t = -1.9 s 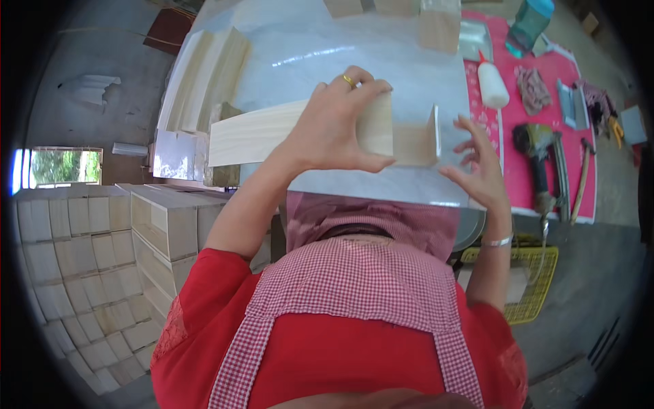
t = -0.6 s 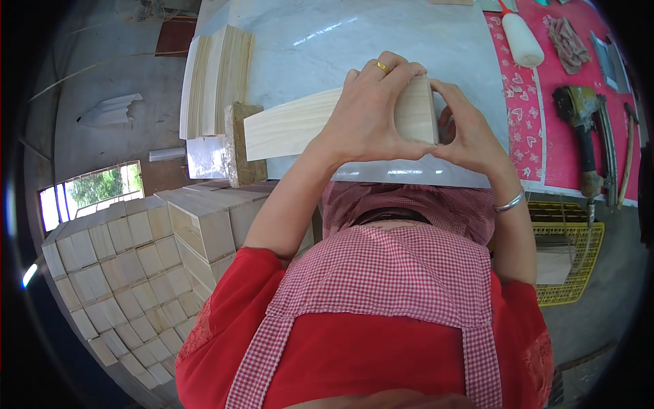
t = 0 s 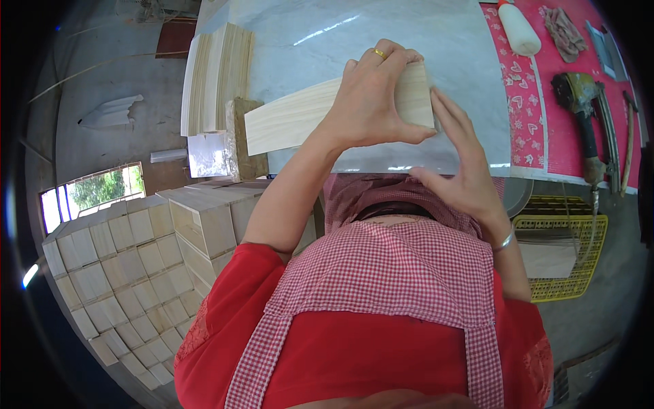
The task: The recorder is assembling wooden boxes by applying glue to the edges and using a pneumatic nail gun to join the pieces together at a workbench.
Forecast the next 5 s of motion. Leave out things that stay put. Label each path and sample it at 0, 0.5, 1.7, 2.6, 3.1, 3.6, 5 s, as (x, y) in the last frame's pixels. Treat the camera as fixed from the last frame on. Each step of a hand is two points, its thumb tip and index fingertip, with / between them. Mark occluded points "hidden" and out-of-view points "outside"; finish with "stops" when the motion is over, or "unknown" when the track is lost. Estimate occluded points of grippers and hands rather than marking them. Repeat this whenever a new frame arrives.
wooden box frame: (429, 110) (295, 149) (331, 128) (335, 118) (332, 119) (339, 120) (420, 116)
long pale wooden plank: (319, 112) (319, 113) (325, 103) (331, 97) (327, 98) (329, 101) (425, 91)
pneumatic nail gun: (585, 115) (585, 115) (588, 100) (532, 95) (527, 90) (502, 26) (615, 86)
left hand: (423, 131)/(417, 61) (425, 127)/(416, 58) (439, 117)/(428, 50) (446, 114)/(433, 49) (449, 116)/(427, 58) (449, 120)/(426, 65) (449, 184)/(452, 148)
right hand: (416, 169)/(433, 95) (452, 165)/(450, 128) (582, 128)/(599, 111) (537, 145)/(532, 92) (526, 144)/(530, 93) (510, 67)/(510, 29) (616, 131)/(625, 112)

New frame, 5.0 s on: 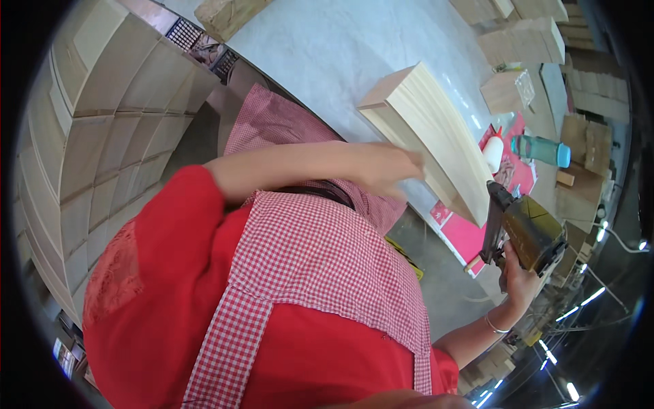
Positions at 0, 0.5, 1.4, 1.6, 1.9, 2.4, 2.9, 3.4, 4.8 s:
wooden box frame: (424, 143) (425, 140) (420, 142) (421, 143) (427, 147) (428, 150) (430, 151) (430, 149) (436, 152)
long pale wooden plank: (448, 138) (444, 139) (446, 152) (445, 151) (447, 152) (448, 150) (449, 150) (452, 146) (445, 106)
pneumatic nail gun: (523, 230) (513, 163) (481, 96) (482, 94) (481, 96) (485, 73) (472, 58) (481, 75) (454, 114)
left hand: (407, 201)/(422, 179) (416, 68)/(414, 80) (411, 93)/(424, 77) (388, 127)/(420, 71) (391, 127)/(426, 72) (391, 130)/(425, 76) (390, 129)/(426, 75) (394, 131)/(424, 67) (399, 109)/(409, 72)
right hand: (510, 245)/(518, 242) (509, 204)/(527, 181) (497, 171)/(511, 136) (497, 170)/(508, 136) (498, 170)/(508, 139) (500, 142)/(516, 114) (498, 124)/(508, 111) (498, 145)/(513, 120) (482, 176)/(492, 146)

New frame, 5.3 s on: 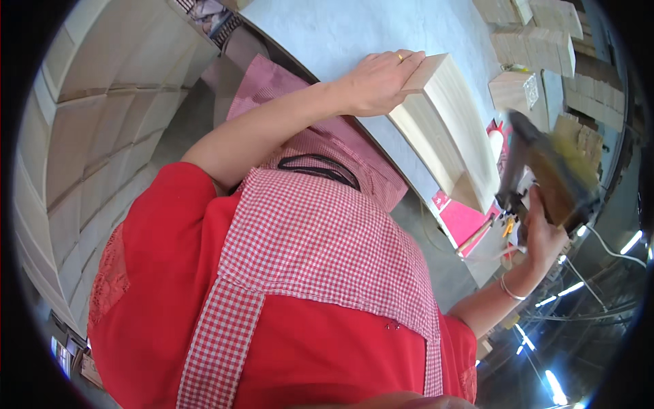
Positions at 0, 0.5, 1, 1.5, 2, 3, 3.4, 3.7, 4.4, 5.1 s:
wooden box frame: (445, 133) (417, 96) (414, 92) (419, 94) stops
pneumatic nail gun: (547, 174) (491, 199) (491, 207) stops
white glue bottle with red nozzle: (496, 143) (496, 143) (496, 143) (489, 139) (536, 178) (448, 85) (464, 65) (474, 71) (502, 154) (504, 195)
left hand: (406, 92)/(421, 58) (385, 34)/(357, 27) (367, 21)/(352, 23) (381, 113)/(409, 108) (382, 121)/(406, 108) (361, 138)/(375, 126) (354, 136)/(370, 123) (352, 137)/(369, 123) (354, 142)/(373, 132) (355, 145)/(376, 134)
right hand: (527, 192)/(539, 193) (474, 209)/(491, 201) (469, 194)/(480, 193) (478, 132)/(491, 142) (535, 178)/(536, 179) (457, 83)/(468, 82) (467, 59)/(480, 67) (479, 65)/(489, 75) (508, 150)/(511, 156) (509, 191)/(509, 196)

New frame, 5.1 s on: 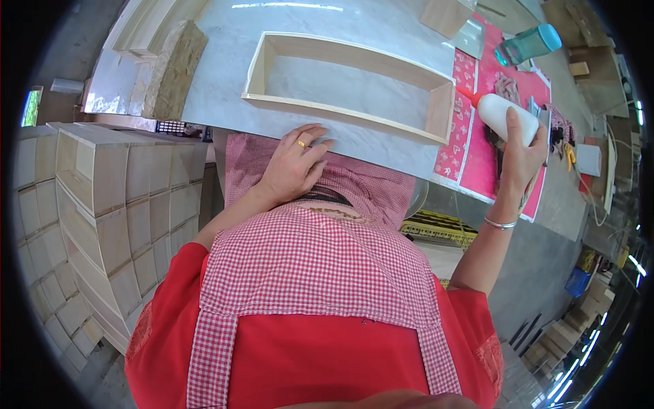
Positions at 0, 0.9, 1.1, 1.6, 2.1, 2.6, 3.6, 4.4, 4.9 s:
white glue bottle with red nozzle: (506, 118) (449, 126) (346, 90) (353, 88) (431, 119) (487, 159) (488, 81) (482, 83) (482, 83)
thin plywood panel: (439, 259) (439, 259) (439, 259) (439, 259) (439, 259) (439, 259) (439, 259) (422, 257) (507, 278)
left hand: (320, 162)/(330, 143) (322, 162)/(328, 141) (321, 167)/(325, 144) (316, 166)/(320, 145) (315, 166)/(320, 143) (318, 165)/(324, 143) (315, 165)/(324, 146) (288, 150)/(300, 128) (308, 157)/(312, 141)
right hand: (513, 110)/(523, 116) (460, 120)/(475, 114) (346, 79)/(370, 66) (349, 77)/(379, 64) (432, 110)/(454, 105) (495, 150)/(510, 151) (480, 83)/(497, 93) (412, 243)/(410, 272) (486, 261)/(488, 275)

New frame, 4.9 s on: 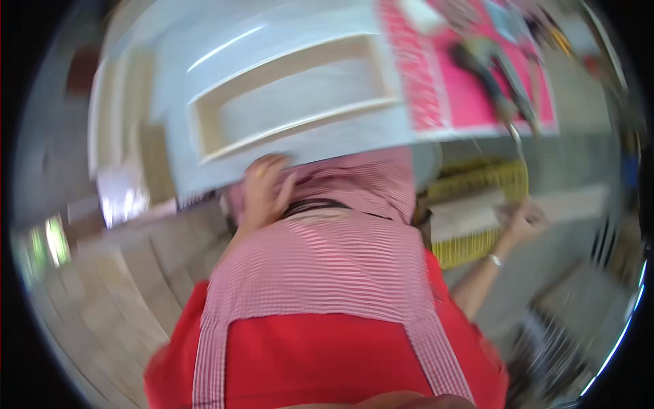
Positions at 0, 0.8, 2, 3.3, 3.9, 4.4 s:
wooden box frame: (291, 97) (291, 97) (291, 97) (291, 97) (334, 117) (337, 117)
pneumatic nail gun: (490, 74) (490, 74) (490, 74) (482, 67) (502, 65) (476, 105)
thin plywood panel: (552, 208) (256, 111) (304, 90) (276, 104) (269, 104) (270, 107)
left hand: (293, 176)/(287, 161) (228, 159)/(215, 153) (214, 162)/(206, 156) (352, 122)/(330, 69) (366, 104)/(354, 59) (373, 103)/(361, 55)
right hand: (525, 196)/(533, 209) (362, 104)/(287, 51) (426, 92)/(426, 82) (486, 94)/(501, 76) (496, 84)/(508, 85) (467, 137)/(475, 129)

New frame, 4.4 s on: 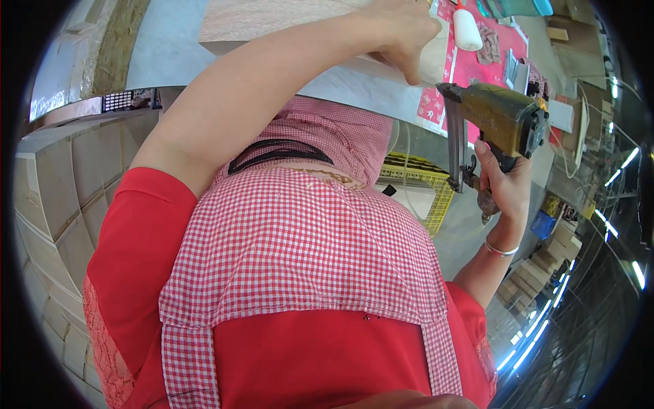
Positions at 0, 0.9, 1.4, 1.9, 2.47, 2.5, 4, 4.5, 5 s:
wooden box frame: (353, 64) (326, 57) (344, 63) (344, 66) (356, 74) (356, 74) (320, 20) (353, 41) (359, 59)
pneumatic nail gun: (496, 123) (490, 119) (475, 101) (475, 103) (470, 91) (471, 92) (509, 110) (507, 147) (496, 144)
thin plywood panel: (307, 18) (329, 27) (358, 25) (356, 23) (387, 24) (387, 24) outside (400, 29) (408, 49)
left hand: (408, 72)/(418, 28) (249, 37)/outside (295, 45)/outside (297, 46)/outside (326, 59)/(328, 1) (331, 61)/(332, 1) (343, 97)/(335, 64) outside outside
right hand: (478, 142)/(482, 138) (468, 135)/(473, 138) (452, 126)/(460, 126) (449, 124)/(456, 126) (456, 138)/(459, 112) (456, 139)/(459, 112) (488, 142)/(508, 118) (490, 173)/(502, 156) (478, 171)/(489, 153)

